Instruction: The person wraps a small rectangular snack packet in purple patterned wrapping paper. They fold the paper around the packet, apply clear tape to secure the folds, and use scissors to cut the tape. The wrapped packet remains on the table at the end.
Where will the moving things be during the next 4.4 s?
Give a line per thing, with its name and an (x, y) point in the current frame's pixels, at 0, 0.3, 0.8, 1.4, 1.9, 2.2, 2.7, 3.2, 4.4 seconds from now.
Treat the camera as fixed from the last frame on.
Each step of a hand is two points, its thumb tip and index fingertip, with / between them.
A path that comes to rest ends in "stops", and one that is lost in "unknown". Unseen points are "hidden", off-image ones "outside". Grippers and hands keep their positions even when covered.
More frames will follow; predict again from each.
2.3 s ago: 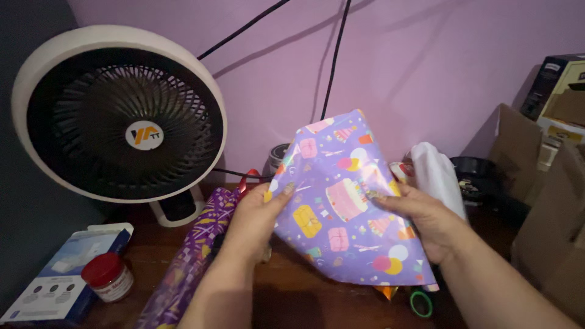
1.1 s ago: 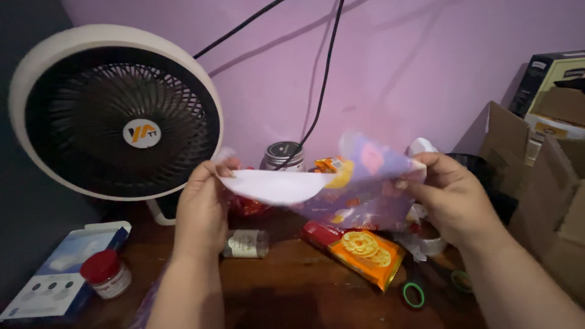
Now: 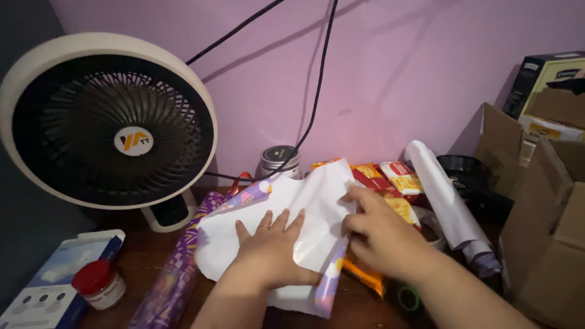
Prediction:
lilac birthday-pattern wrapping paper sheet: (283, 233) (278, 239) (288, 240) (283, 243) (301, 260) (297, 287) (341, 299) (335, 303) (332, 302)
orange and red hazelnut snack packet: (363, 272) (363, 272) (363, 272) (365, 251) (428, 185) (314, 253) outside outside hidden
left hand: (319, 288)/(300, 213) (333, 281)/(308, 210) (346, 263)/(337, 222) (341, 265)/(324, 224) (368, 294)/(333, 245) (355, 312)/(337, 284) (280, 309)/(262, 274) (304, 279)/(292, 239) outside/(329, 299)
right hand: (353, 241)/(348, 231) (364, 230)/(359, 191) (381, 243)/(378, 236) (373, 271)/(372, 203) (458, 186)/(455, 162) (343, 235)/(335, 226) (316, 295)/(335, 272) (312, 305)/(319, 282) (351, 281)/(346, 269)

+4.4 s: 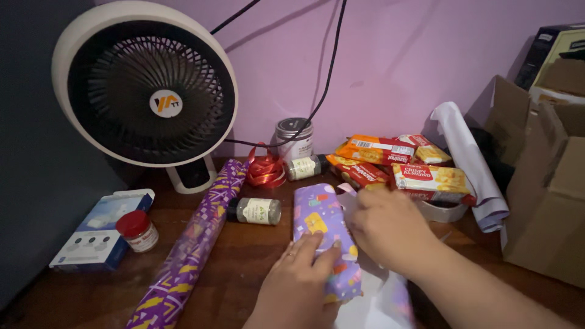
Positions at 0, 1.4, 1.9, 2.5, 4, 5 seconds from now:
clear tape roll: (442, 208) (425, 204) (352, 178) (322, 184) (353, 203) (341, 206)
scissors with black and green handles: (445, 238) (445, 238) (445, 238) (417, 256) (404, 223) (411, 262)
left hand: (333, 300)/(338, 247) (362, 235)/(362, 220) (329, 184)/(326, 171) (310, 180)/(314, 161) (372, 248)/(340, 166) (356, 246)/(335, 168)
right hand: (359, 235)/(354, 226) (432, 211)/(434, 207) (383, 194)/(373, 191) (406, 266)/(425, 256) (390, 201)/(402, 203) (369, 197)/(368, 189)

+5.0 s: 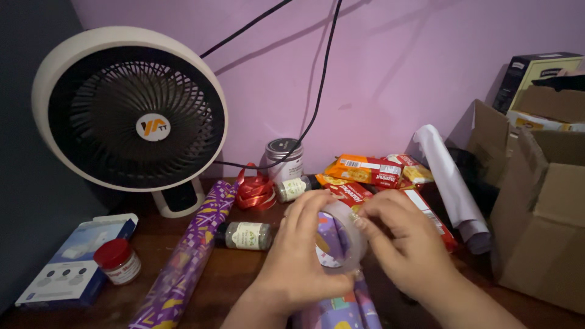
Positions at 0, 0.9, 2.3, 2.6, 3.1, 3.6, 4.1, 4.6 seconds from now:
clear tape roll: (336, 238) (335, 243) (332, 245) (333, 249) (329, 263) (328, 255) (328, 256) (326, 224)
left hand: (352, 276)/(329, 196) (347, 290)/(335, 202) (345, 288)/(333, 202) (342, 292)/(338, 208) (328, 298)/(343, 224) (326, 286)/(343, 221) (330, 282)/(342, 219) (330, 236)/(328, 185)
right hand: (363, 224)/(362, 216) (363, 245)/(360, 233) (358, 253)/(359, 242) (364, 250)/(358, 240) (362, 252)/(358, 244) (350, 241)/(353, 241) (353, 234)/(355, 232) (350, 210)/(348, 201)

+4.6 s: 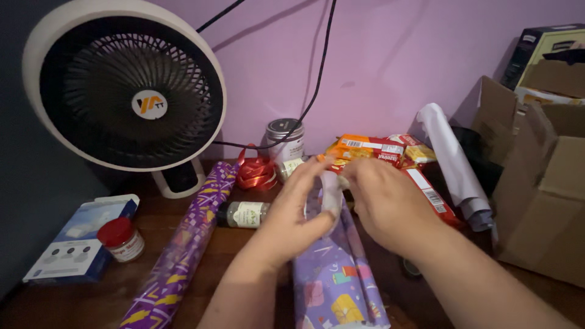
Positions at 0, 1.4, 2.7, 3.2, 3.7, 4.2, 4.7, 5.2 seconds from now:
clear tape roll: (327, 201) (332, 221) (337, 220) (333, 208) (331, 202) (327, 189) (324, 187) (319, 188)
scissors with black and green handles: (409, 265) (394, 229) (355, 151) (346, 167) (343, 160) (334, 153) (327, 156) (354, 136)
left hand: (331, 212)/(330, 161) (333, 162)/(335, 154) (336, 152)/(338, 152) (317, 143)/(319, 140) (322, 136)/(323, 133) (324, 124)/(323, 122) (316, 129)/(317, 125) (318, 130)/(320, 131)
right hand: (352, 186)/(351, 177) (402, 262)/(432, 255) (374, 155)/(363, 153) (354, 183)/(338, 181) (354, 165)/(328, 160) (345, 182)/(322, 153) (338, 174)/(319, 161) (373, 164)/(351, 144)

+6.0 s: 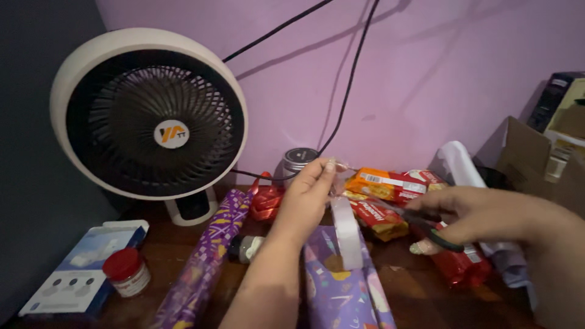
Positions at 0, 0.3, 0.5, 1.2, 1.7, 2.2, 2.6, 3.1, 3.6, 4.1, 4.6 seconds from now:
lilac birthday-pattern wrapping paper sheet: (346, 285) (346, 285) (346, 285) (346, 285) (346, 285) (346, 285) (346, 285) (346, 285) (346, 285) (346, 285) (359, 319)
clear tape roll: (346, 234) (352, 237) (359, 244) (365, 251) (361, 254) (395, 245) (439, 282) (478, 315) outside stops
scissors with black and green handles: (411, 219) (410, 217) (407, 212) (408, 206) (451, 281) (443, 305) stops
left hand: (331, 166)/(344, 172) (343, 173)/(354, 176) (342, 173)/(358, 178) (341, 174)/(360, 168) (358, 208)/(355, 162) (373, 197)/(353, 162) (397, 235)/(374, 173) (410, 253)/(403, 209) (373, 212)/(394, 192) (371, 222)/(368, 224) (353, 272)/(316, 229)
right hand: (415, 254)/(406, 224) (417, 255)/(398, 219) (422, 249)/(405, 217) (426, 237)/(413, 211) (469, 289)/(473, 278) (380, 243)/(386, 243) (408, 288)/(431, 290) outside/(477, 316) (407, 198)/(389, 197) (382, 223)/(385, 242) (368, 271)/(377, 217)

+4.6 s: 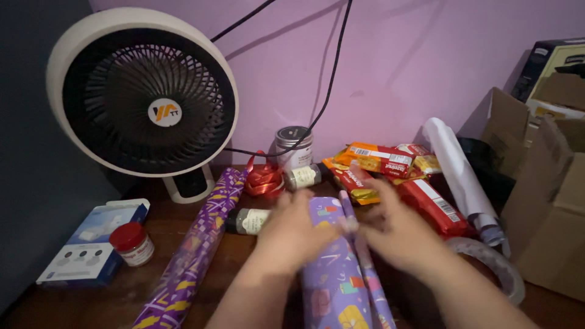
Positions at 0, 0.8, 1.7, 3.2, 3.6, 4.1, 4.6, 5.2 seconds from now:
lilac birthday-pattern wrapping paper sheet: (343, 267) (351, 255) (325, 270) (324, 269) (305, 273) (305, 275) (302, 278) (301, 281)
orange and red hazelnut snack packet: hidden (292, 259) (316, 274) (318, 264) (326, 257) (329, 267) (317, 281) hidden
left hand: (340, 231)/(306, 195) (300, 260)/(266, 216) (266, 252)/(236, 214) (316, 303)/(272, 244) (304, 284)/(290, 230) (321, 317)/(310, 243) (303, 286)/(289, 258) (295, 304)/(295, 296)
right hand: (354, 229)/(363, 181) (385, 207)/(412, 157) (318, 309)/(333, 199) (328, 310)/(347, 208) (332, 305)/(352, 215) (352, 271)/(359, 183) (351, 270)/(315, 204) (348, 277)/(311, 208)

